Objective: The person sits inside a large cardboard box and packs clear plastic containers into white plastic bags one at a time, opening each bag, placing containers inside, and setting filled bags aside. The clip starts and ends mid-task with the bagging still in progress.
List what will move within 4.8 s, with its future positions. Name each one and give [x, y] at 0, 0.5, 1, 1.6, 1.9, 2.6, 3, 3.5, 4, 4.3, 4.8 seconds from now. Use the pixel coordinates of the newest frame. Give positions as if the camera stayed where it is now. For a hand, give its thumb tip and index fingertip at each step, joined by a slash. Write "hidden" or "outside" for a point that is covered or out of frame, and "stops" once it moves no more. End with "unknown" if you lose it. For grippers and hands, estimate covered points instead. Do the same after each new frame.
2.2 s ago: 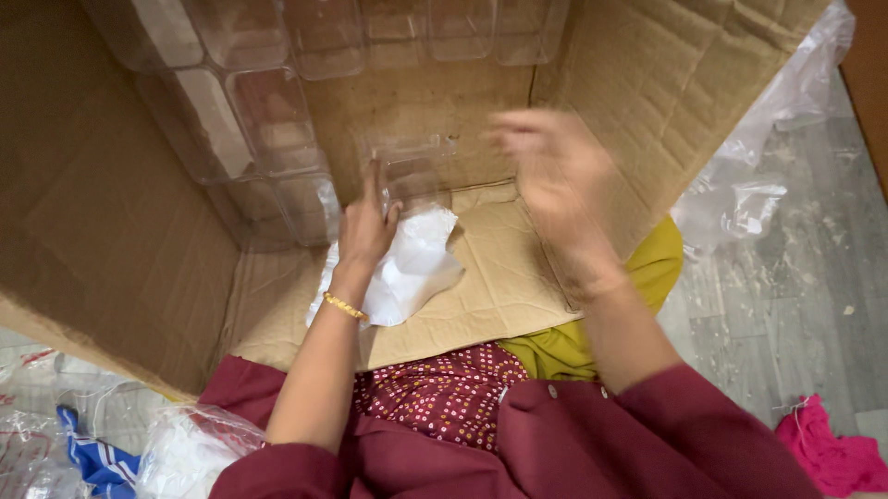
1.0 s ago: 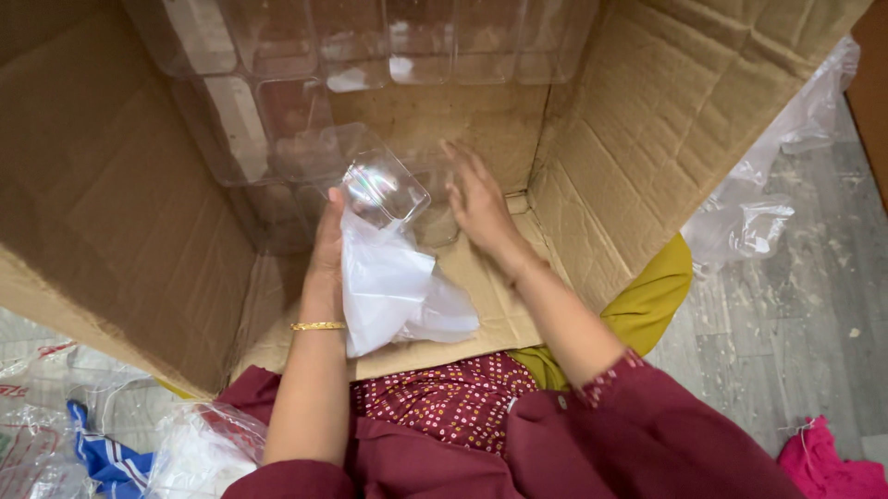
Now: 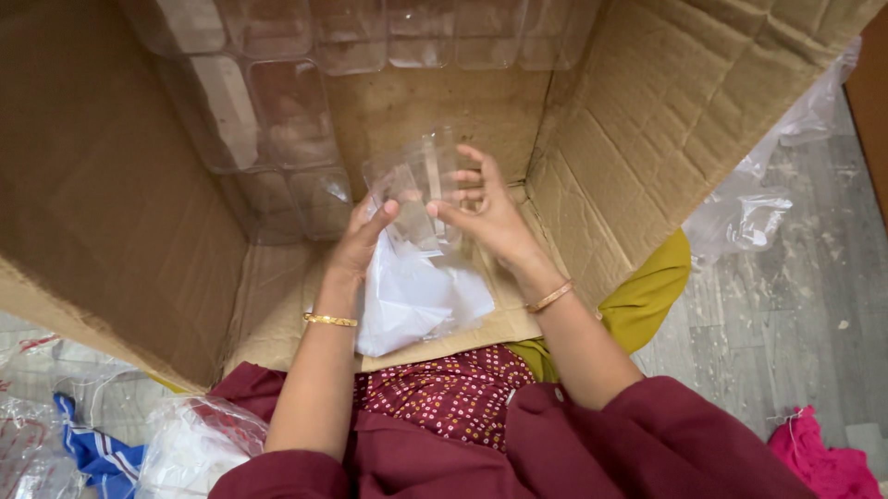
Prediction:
bunch of white plastic bags: [412, 295] [413, 299] [414, 298] [369, 289] [376, 284] [374, 285] [376, 289] [376, 292] [379, 288] [381, 284] [383, 294]
clear plastic container: [419, 191] [420, 199] [425, 205] [435, 224] [441, 227] [444, 235] [447, 243] [446, 244] [444, 242] [446, 241] [447, 234]
left hand: [391, 204]/[398, 175] [395, 208]/[407, 184] [398, 208]/[412, 191] [423, 230]/[412, 176] [444, 233]/[442, 176] [431, 236]/[436, 178] [436, 241]/[441, 184] [450, 232]/[436, 187] [447, 224]/[433, 183] [442, 216]/[441, 177] [457, 235]/[427, 170]
right hand: [434, 212]/[462, 151] [431, 229]/[455, 160] [439, 237]/[468, 168] [447, 252]/[451, 189] [461, 251]/[470, 186] [453, 266]/[457, 201] [457, 276]/[460, 211] [453, 275]/[455, 211] [449, 245]/[452, 185] [448, 232]/[452, 181] [450, 213]/[452, 176]

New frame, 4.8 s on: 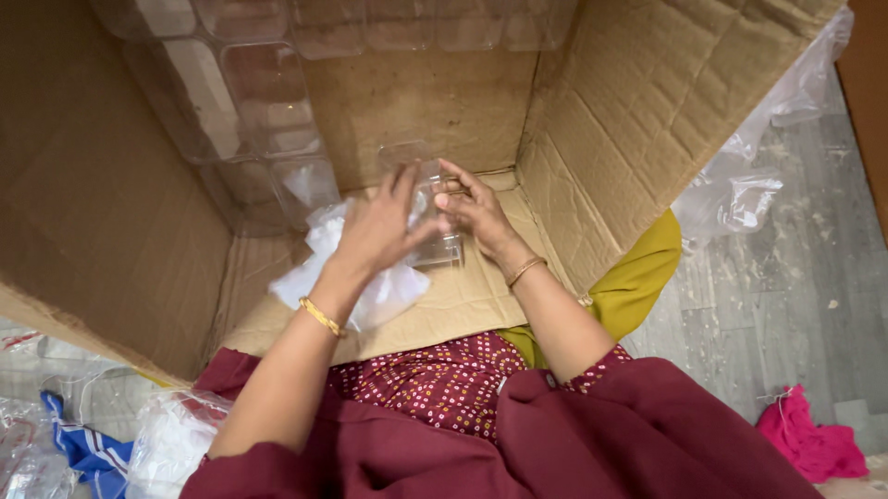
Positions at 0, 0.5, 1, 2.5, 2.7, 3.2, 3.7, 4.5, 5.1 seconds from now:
bunch of white plastic bags: [372, 284] [337, 266] [337, 266] [408, 279] [406, 283] [406, 287] [407, 278] [418, 266] [410, 295]
translucent plastic bag: hidden hidden hidden hidden hidden [442, 237] [443, 242] [452, 224] [437, 202]
left hand: [446, 223]/[414, 157] [442, 276]/[419, 164] [437, 269]/[420, 171] [413, 156]/[425, 175] [427, 185]/[429, 182] [406, 175]/[416, 185] [425, 186]/[429, 182] [400, 185]/[398, 166] [412, 240]/[407, 232]
right hand: [439, 201]/[441, 163] [439, 198]/[441, 164] [442, 197]/[442, 164] [452, 190]/[448, 171] [446, 194]/[444, 189] [454, 187]/[448, 196] [445, 190]/[440, 187] [456, 163]/[448, 153] [456, 206]/[447, 198]

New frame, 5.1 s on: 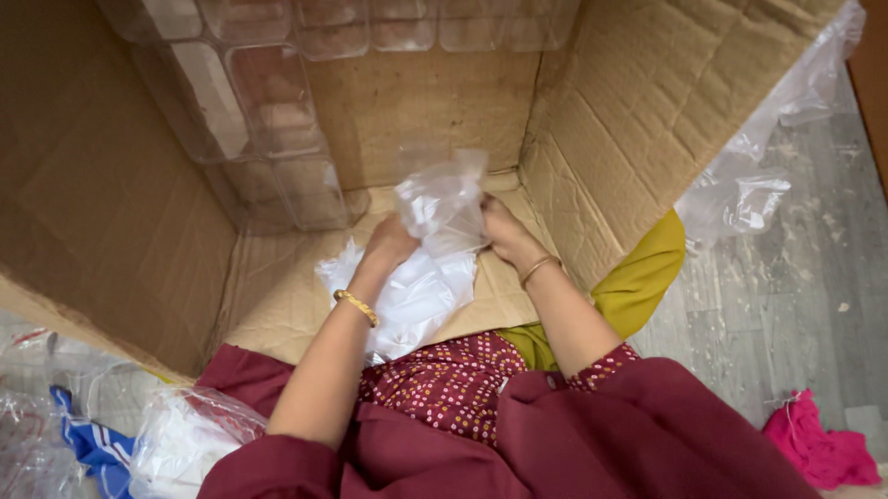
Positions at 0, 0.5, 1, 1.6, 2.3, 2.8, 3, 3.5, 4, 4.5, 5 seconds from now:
bunch of white plastic bags: [413, 294] [427, 303] [421, 271] [425, 273] [403, 241] [413, 243] [406, 260] [426, 274] [370, 254] [319, 239] [345, 247]
clear plastic container: [444, 215] [526, 180] [798, 77] hidden hidden hidden hidden hidden hidden hidden hidden
clear plastic container: [423, 159] [423, 159] [423, 159] [423, 159] [432, 177] [437, 188] [438, 192] [389, 177] [821, 66] hidden hidden
clear plastic container: hidden hidden hidden hidden hidden hidden hidden hidden hidden [281, 97] [303, 104]
translucent plastic bag: [441, 201] [500, 165] [806, 68] hidden hidden hidden hidden hidden hidden hidden hidden
translucent plastic bag: hidden hidden hidden hidden [439, 214] [451, 208] [445, 181] [375, 169] [829, 59] hidden hidden
left hand: [416, 239]/[411, 231] [453, 202]/[446, 168] [440, 194]/[448, 199] [443, 195]/[444, 194] [405, 162]/[391, 162] [396, 154]/[402, 154] [395, 183]/[394, 191] [439, 174]/[450, 169] [326, 181]/[327, 168] [261, 194]/[218, 152] [311, 194]/[270, 157]
right hand: [460, 205]/[451, 197] [564, 239]/[607, 167] [774, 76]/[748, 68] [463, 201]/[459, 191] [479, 143]/[473, 135] [444, 152]/[435, 149] [452, 180]/[446, 182] [431, 208]/[431, 147] [841, 84]/[798, 105] [802, 84]/[815, 71] [397, 196]/[403, 141]

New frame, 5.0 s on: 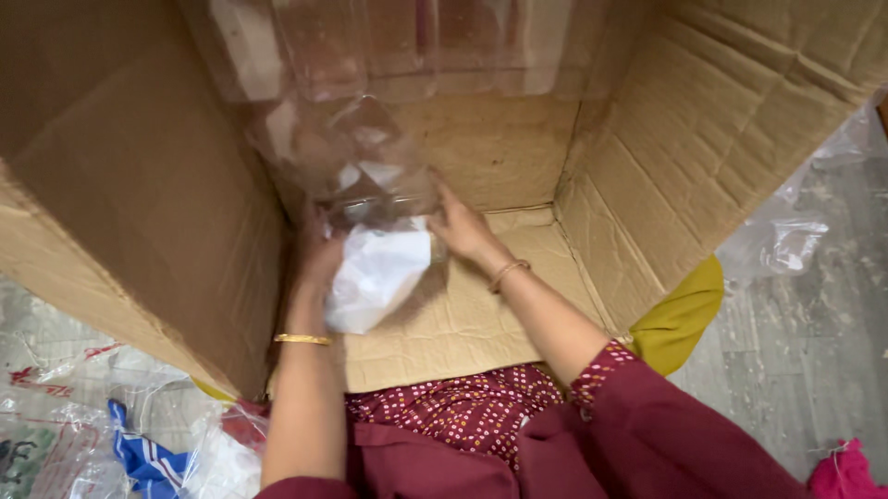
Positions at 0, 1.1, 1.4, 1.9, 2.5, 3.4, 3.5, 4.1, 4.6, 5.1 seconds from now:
bunch of white plastic bags: [377, 274] [374, 277] [388, 278] [414, 315] [419, 319] [421, 324] [423, 325] [428, 327] [432, 322] [412, 295]
clear plastic container: hidden [474, 221] [506, 222] [478, 256] [478, 261] [481, 264] [483, 265] [484, 265] [491, 267] [457, 254]
clear plastic container: hidden [336, 225] [348, 239] [438, 238] [444, 238] [447, 240] [448, 241] [452, 241] [460, 240] hidden
clear plastic container: [364, 146] [424, 154] stops
left hand: [348, 223]/[313, 188] [334, 232]/[311, 211] [364, 215]/[352, 187] [453, 268]/[444, 207] [453, 276]/[447, 210] [454, 277]/[446, 212] [456, 276]/[449, 211] [461, 270]/[454, 209] [486, 252]/[461, 209] [409, 202]/[407, 208]
right hand: [430, 227]/[437, 176] [482, 226]/[495, 180] [522, 197]/[527, 168] [472, 284]/[482, 196] [487, 281]/[499, 207] [479, 292]/[483, 220] [480, 292]/[485, 223] [472, 294]/[492, 225] [478, 292]/[499, 227] [456, 251]/[500, 194]

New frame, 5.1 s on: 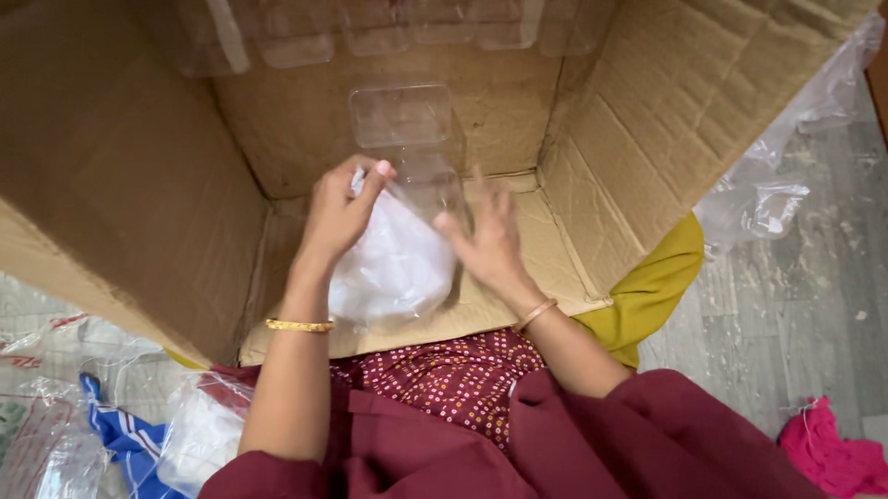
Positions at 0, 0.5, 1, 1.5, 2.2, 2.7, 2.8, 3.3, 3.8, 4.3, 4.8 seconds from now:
bunch of white plastic bags: [391, 263] [416, 264] [427, 271] [444, 259] [455, 294] [453, 273] [451, 273] [452, 269] [448, 259] [417, 218] [436, 173]
clear plastic container: [437, 222] hidden hidden hidden [417, 201] [813, 122] [762, 131] hidden hidden hidden hidden
translucent plastic bag: hidden hidden [458, 258] [492, 239] [403, 195] [825, 111] [786, 103] hidden hidden hidden hidden
translucent plastic bag: hidden hidden hidden hidden hidden hidden hidden hidden hidden [449, 194] [460, 174]
left hand: [385, 166]/[384, 174] [424, 180]/[431, 170] [419, 197]/[409, 200] [421, 177]/[425, 178] [464, 191]/[473, 182] [471, 206]/[474, 205] [465, 203]/[470, 209] [466, 214]/[472, 211] [461, 203]/[464, 202] [422, 138]/[406, 131] [429, 89]/[413, 95]
right hand: [436, 219]/[480, 160] [454, 189]/[449, 182] [495, 173]/[492, 167] [479, 167]/[472, 167] [452, 241]/[454, 165] [821, 154]/[808, 140] [779, 114]/[742, 112] [617, 212]/[609, 183] [482, 204]/[477, 201] [503, 143]/[500, 141] [507, 105]/[506, 94]

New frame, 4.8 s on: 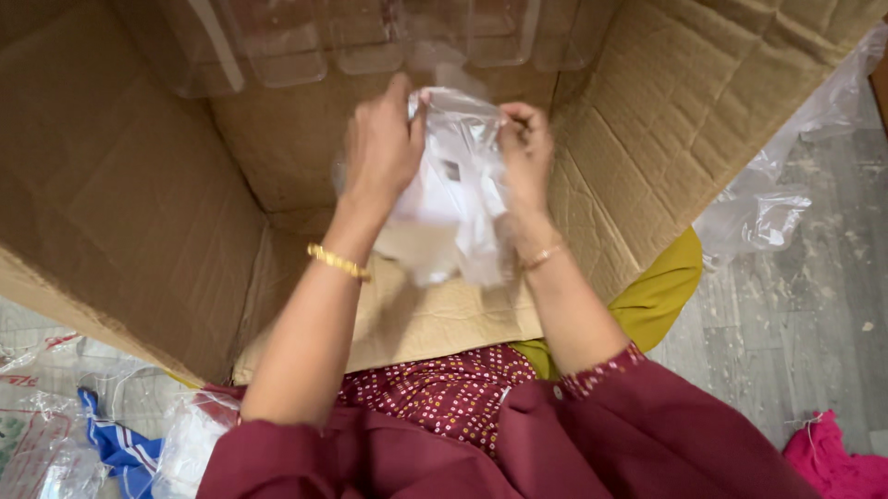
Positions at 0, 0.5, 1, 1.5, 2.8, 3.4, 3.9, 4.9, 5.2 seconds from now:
bunch of white plastic bags: [430, 187] [457, 266] [450, 292] [455, 279] [456, 273] [456, 258] [439, 194] [450, 277] [436, 279]
clear plastic container: hidden hidden [457, 237] [588, 179] hidden hidden hidden hidden hidden
translucent plastic bag: [455, 187] [478, 252] [448, 223] [561, 157] hidden hidden hidden hidden hidden
translucent plastic bag: hidden hidden hidden hidden hidden hidden [453, 188] [461, 270] [450, 256]
left hand: [422, 104]/[407, 109] [434, 190]/[442, 192] [440, 247]/[438, 225] [457, 204]/[457, 190] [459, 214]/[460, 201] [459, 200]/[445, 206] [434, 113]/[414, 123] [439, 196]/[442, 199] [423, 220]/[427, 222]
right hand: [502, 117]/[500, 107] [491, 186]/[483, 186] [481, 217]/[469, 209] [607, 249]/[652, 169] [478, 232]/[483, 222] [485, 206]/[481, 204] [514, 113]/[515, 103] [497, 201]/[488, 199] [475, 227]/[469, 214]

